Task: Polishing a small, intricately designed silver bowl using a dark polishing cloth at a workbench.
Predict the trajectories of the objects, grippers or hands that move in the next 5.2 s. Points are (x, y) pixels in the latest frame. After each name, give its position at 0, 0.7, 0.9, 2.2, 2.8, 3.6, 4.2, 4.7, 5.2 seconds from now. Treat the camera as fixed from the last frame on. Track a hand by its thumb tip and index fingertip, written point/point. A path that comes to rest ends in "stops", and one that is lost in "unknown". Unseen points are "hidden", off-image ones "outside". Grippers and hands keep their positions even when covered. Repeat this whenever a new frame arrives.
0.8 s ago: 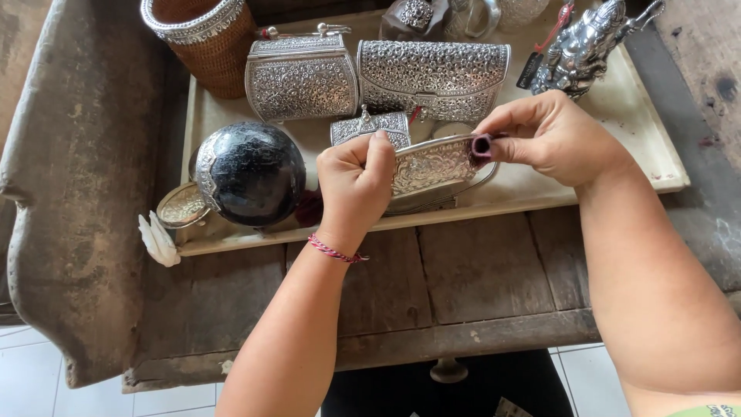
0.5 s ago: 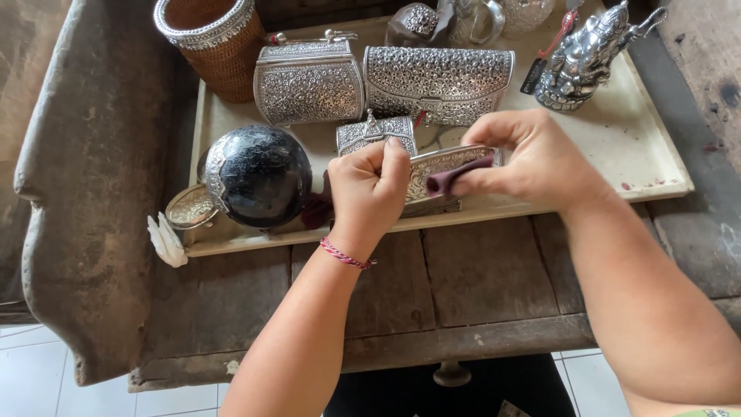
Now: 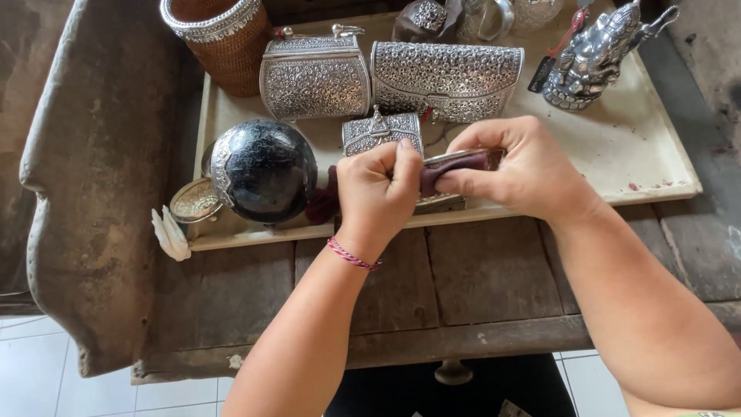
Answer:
dark maroon polishing cloth: (446, 173) (464, 161) (485, 166) (498, 153) (482, 173) (484, 164) (464, 174) (469, 155) (473, 175)
left hand: (407, 142)/(393, 190) (405, 142)/(386, 190) (403, 143)/(381, 188) (384, 125)/(373, 181) (424, 149)/(391, 200) (400, 134)/(390, 192) (402, 133)/(382, 187) (400, 136)/(382, 190) (402, 136)/(390, 195)
right hand: (438, 187)/(442, 169) (466, 173)/(469, 157) (483, 179)/(479, 139) (495, 156)/(486, 147) (474, 181)/(468, 175) (465, 173)/(465, 161) (459, 183)/(447, 161) (466, 165)/(455, 153) (459, 189)/(466, 176)

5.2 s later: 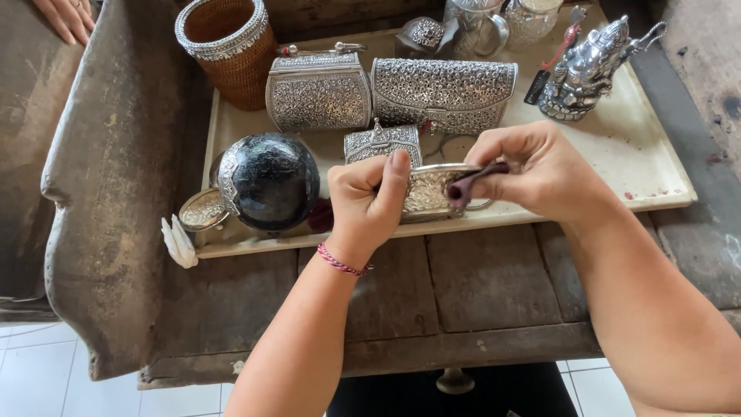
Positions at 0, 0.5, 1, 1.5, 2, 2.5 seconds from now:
left hand: (400, 150)/(389, 205) (411, 157)/(385, 205) (399, 151)/(379, 201) (416, 184)/(363, 197) (453, 186)/(382, 204) (415, 165)/(404, 208)
right hand: (455, 200)/(461, 187) (480, 192)/(464, 169) (477, 189)/(461, 167) (464, 190)/(451, 160) (459, 202)/(435, 173) (476, 188)/(456, 171)

